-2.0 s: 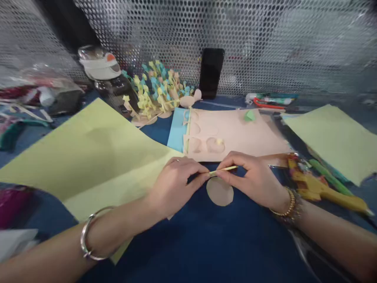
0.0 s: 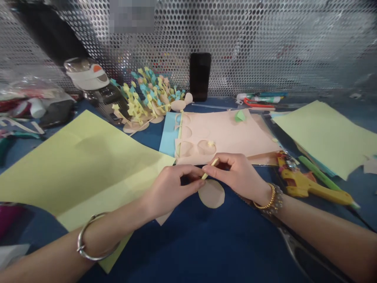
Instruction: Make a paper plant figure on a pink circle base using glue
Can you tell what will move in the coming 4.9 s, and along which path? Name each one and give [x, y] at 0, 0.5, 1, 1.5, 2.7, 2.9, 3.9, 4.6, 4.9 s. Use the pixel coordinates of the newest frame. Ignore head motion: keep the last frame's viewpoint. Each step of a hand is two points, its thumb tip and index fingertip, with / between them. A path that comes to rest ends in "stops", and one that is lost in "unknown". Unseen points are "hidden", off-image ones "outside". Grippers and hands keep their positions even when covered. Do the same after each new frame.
left hand: [203, 181]/[206, 182] [203, 179]/[208, 185] [205, 185]/[208, 186] [203, 177]/[203, 190] [204, 178]/[203, 183] [204, 179]/[202, 182] [205, 175]/[205, 177] [201, 169]/[204, 174] [201, 172]/[201, 170]
right hand: [203, 170]/[210, 176] [205, 168]/[206, 173] [206, 169]/[207, 174] [206, 166]/[208, 171] [207, 165]/[209, 170] [207, 165]/[208, 170] [205, 170]/[204, 169] stops

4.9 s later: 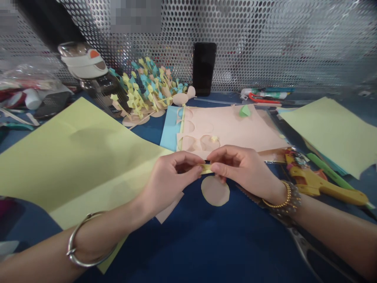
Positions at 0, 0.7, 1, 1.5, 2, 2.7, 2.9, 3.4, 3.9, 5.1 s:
small yellow paper strip: [206, 168] [200, 162] [201, 161] [198, 157] [198, 160] [198, 166] stops
left hand: [205, 167]/[204, 166] [198, 153]/[194, 150] [195, 153]/[193, 148] [181, 149]/[188, 153] [192, 156]/[195, 143] unknown
right hand: [207, 168]/[207, 162] [217, 171]/[208, 174] [216, 170]/[211, 173] [215, 174]/[209, 174] [213, 178]/[211, 183] [210, 181]/[195, 174] [208, 182]/[193, 173] [206, 184]/[204, 188] [207, 184]/[209, 189] [207, 182]/[209, 187]

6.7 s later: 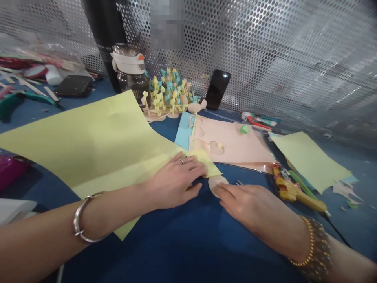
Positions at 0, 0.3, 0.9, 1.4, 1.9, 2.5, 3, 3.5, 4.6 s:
pink paper circle base: [217, 185] [217, 182] hidden hidden [231, 163] stops
right hand: [224, 197]/[217, 194] [230, 196]/[217, 191] [226, 180]/[220, 179] [226, 173]/[220, 172] [219, 179]/[213, 183] [215, 182]/[211, 186] stops

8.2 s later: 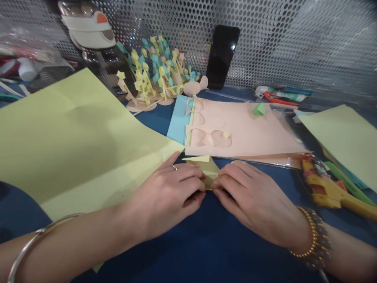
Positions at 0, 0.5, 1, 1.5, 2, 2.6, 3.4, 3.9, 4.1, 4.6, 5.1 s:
left hand: [202, 189]/[202, 194] [205, 187]/[203, 190] [206, 185]/[203, 187] [206, 187]/[205, 189] [205, 185]/[202, 187] [203, 186]/[203, 186] [201, 193]/[206, 191] stops

